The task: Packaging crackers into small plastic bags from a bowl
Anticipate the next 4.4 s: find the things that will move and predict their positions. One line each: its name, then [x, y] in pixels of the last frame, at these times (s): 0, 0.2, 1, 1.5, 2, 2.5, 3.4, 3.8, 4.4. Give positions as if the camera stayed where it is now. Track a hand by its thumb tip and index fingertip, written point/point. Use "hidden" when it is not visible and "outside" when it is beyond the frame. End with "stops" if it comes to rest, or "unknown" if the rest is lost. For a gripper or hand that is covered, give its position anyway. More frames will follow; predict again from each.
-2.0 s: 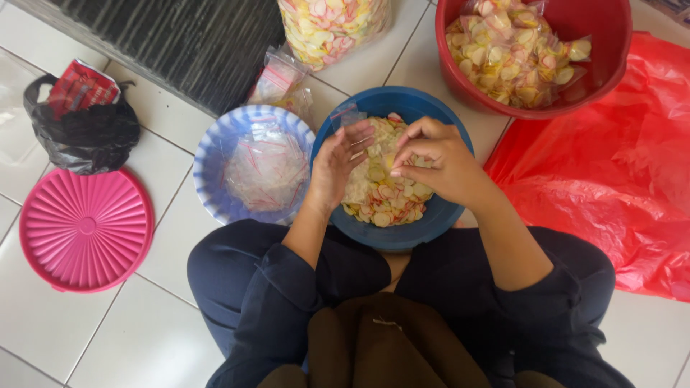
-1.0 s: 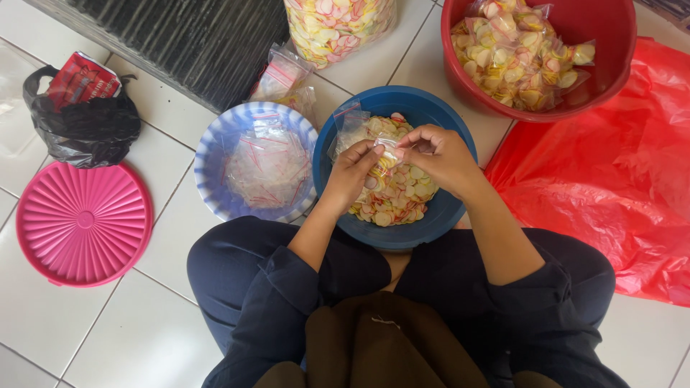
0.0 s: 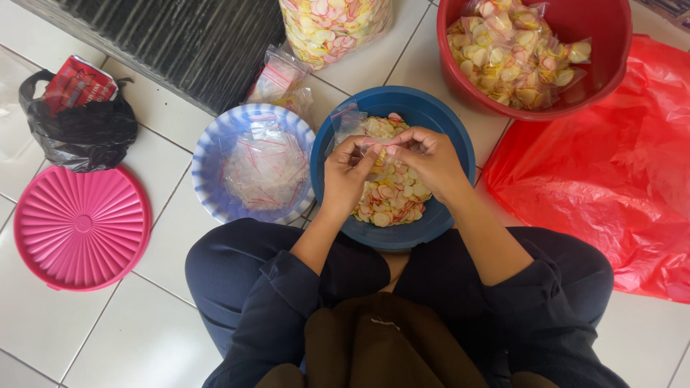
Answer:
small clear zip bag: hidden hidden hidden hidden hidden hidden [354, 140] [371, 147] [355, 138]
left hand: [378, 146]/[381, 145] [386, 150]/[384, 147] [379, 147]/[376, 148] [380, 147]/[374, 142] [378, 149]/[376, 148] [373, 154]/[376, 151] [345, 159]/[344, 159] [355, 151]/[354, 144] [334, 130]/[341, 124]
right hand: [388, 152]/[390, 142] [386, 151]/[389, 144] [384, 153]/[387, 147] [387, 148]/[392, 143] [384, 153]/[387, 146] [393, 151]/[397, 149] [409, 135]/[409, 118] [391, 144]/[390, 134] [385, 135]/[382, 137]

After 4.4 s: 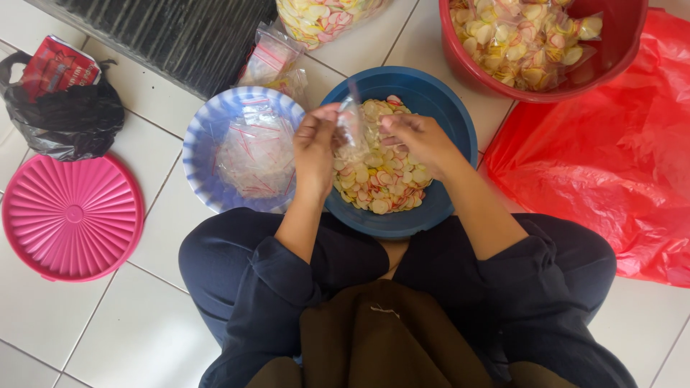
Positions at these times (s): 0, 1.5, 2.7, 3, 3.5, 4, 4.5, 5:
small clear zip bag: [353, 124] [367, 141] [348, 134] [347, 134] [362, 139] [387, 152] stops
pinch of pale round crackers: hidden hidden hidden hidden [414, 155] [408, 137] [401, 140] [402, 138]
left hand: [331, 115]/[337, 109] [377, 151]/[367, 109] [366, 132]/[336, 107] [364, 127]/[339, 110] [377, 149]/[361, 124] [402, 170]/[393, 131] stops
right hand: [383, 120]/[380, 122] [384, 136]/[377, 138] [371, 194]/[380, 176] [377, 189]/[375, 177] [410, 147]/[406, 142] [409, 130]/[412, 119] [408, 134]/[407, 125] [408, 134]/[405, 124]

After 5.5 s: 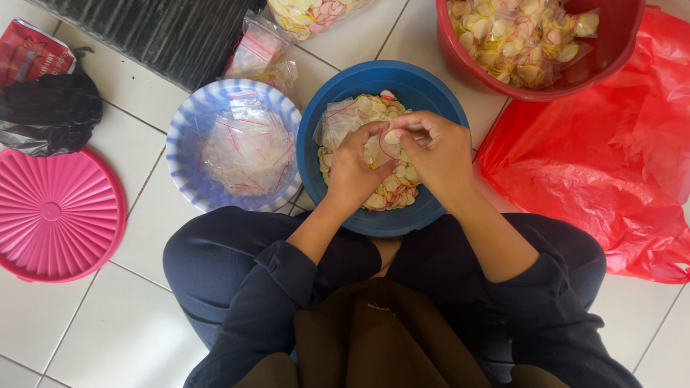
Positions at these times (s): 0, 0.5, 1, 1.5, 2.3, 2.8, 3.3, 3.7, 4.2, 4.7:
small clear zip bag: [381, 148] [371, 137] [367, 132] [360, 126] [374, 138] [354, 128] [358, 129] [353, 125] [373, 140] [375, 140]
pinch of yellow-edged crackers: hidden hidden hidden hidden hidden hidden hidden [385, 157] [397, 127] [401, 130]
left hand: [398, 164]/[387, 124] [383, 149]/[373, 110] [384, 145]/[368, 108] [363, 124]/[352, 98] [388, 152]/[375, 112] [374, 137]/[353, 102] [377, 139]/[356, 101] [372, 133]/[349, 100] [390, 156]/[378, 116] [390, 157]/[380, 117]
right hand: [401, 131]/[394, 120] [386, 134]/[385, 128] [375, 210]/[373, 194] [379, 173]/[382, 164] [392, 122]/[391, 116] [375, 175]/[376, 166] [376, 187]/[376, 178] [387, 159]/[387, 150] [399, 133]/[399, 121] [399, 135]/[398, 124]

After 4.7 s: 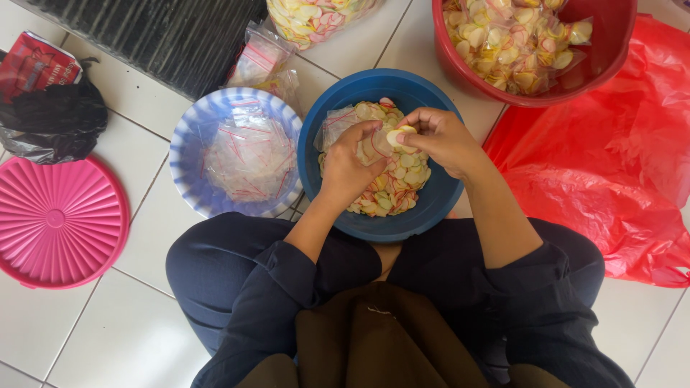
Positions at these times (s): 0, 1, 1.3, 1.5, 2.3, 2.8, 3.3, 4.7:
small clear zip bag: [375, 145] [379, 151] [378, 150] [378, 150] [360, 136] [360, 134] [375, 147] [379, 151]
left hand: [390, 162]/[379, 123] [393, 167]/[386, 129] [391, 166]/[385, 129] [392, 167]/[385, 130] [374, 144]/[361, 109] [372, 144]/[358, 110] [389, 162]/[381, 125] [393, 167]/[387, 131]
right hand: [398, 141]/[397, 130] [403, 131]/[399, 118] [406, 131]/[400, 117] [402, 130]/[397, 117] [373, 188]/[374, 176] [400, 151]/[402, 143] [396, 142]/[397, 129] [400, 136]/[398, 124]

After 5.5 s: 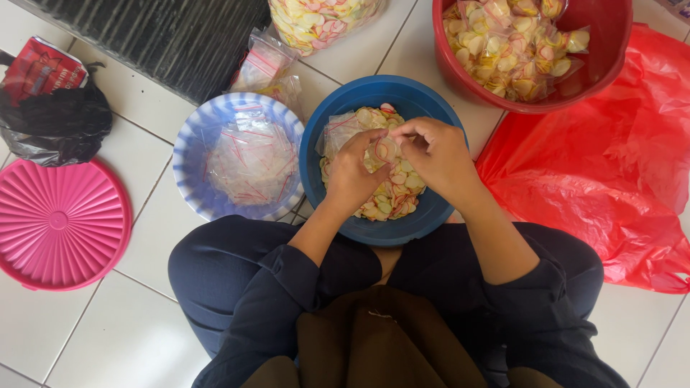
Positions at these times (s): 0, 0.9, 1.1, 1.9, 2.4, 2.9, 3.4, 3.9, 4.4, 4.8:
small clear zip bag: [381, 153] [374, 147] [354, 158] [357, 143] [380, 162] [379, 165] [356, 165] [362, 170] [376, 178] [357, 193]
left hand: [390, 168]/[385, 134] [398, 153]/[388, 130] [359, 130]/[379, 128] [374, 135]/[372, 129] [405, 175]/[396, 151] [406, 180]/[398, 158] [350, 126]/[377, 140] [351, 126]/[389, 154] [385, 158]/[402, 171] [335, 167]/[390, 188]
right hand: [401, 135]/[391, 130] [389, 138]/[388, 136] [390, 164]/[389, 159] [394, 166]/[393, 157] [386, 154]/[390, 137] [402, 142]/[396, 135] [369, 204]/[367, 193] [408, 149]/[413, 142] [408, 153]/[407, 148] [380, 209]/[382, 198]

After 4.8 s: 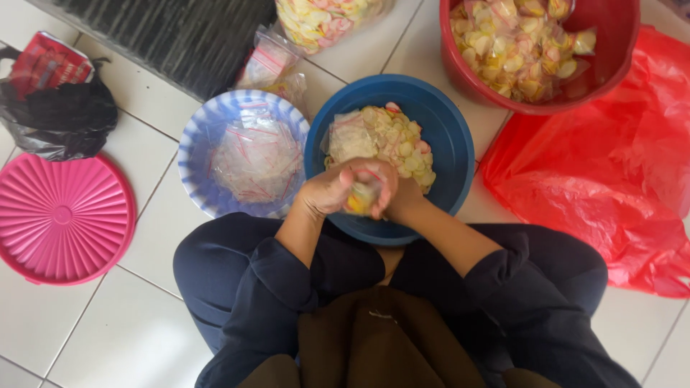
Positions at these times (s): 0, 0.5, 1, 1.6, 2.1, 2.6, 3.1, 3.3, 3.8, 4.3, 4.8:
small clear zip bag: [362, 194] [369, 177] [382, 187] [375, 186] [398, 164] [387, 151] [387, 149] [385, 147] hidden hidden hidden
small clear zip bag: hidden hidden hidden hidden hidden hidden hidden hidden [349, 133] [347, 137] [370, 145]
left hand: [341, 169]/[396, 189] [361, 135]/[395, 169] [386, 153]/[410, 185] [374, 162]/[407, 172] [392, 148]/[390, 147] [390, 142]/[382, 137] [384, 137]/[381, 138] [379, 138]/[374, 137] [360, 173]/[362, 159] [352, 173]/[355, 161] [366, 136]/[363, 138]
right hand: [383, 210]/[385, 199] [410, 168]/[404, 158] [396, 164]/[396, 146] [387, 181]/[396, 176] [407, 150]/[409, 142] [393, 143]/[396, 136] [388, 146]/[391, 136] [392, 145]/[398, 135] [525, 77]/[541, 55] [413, 136]/[408, 117] [383, 156]/[382, 144]

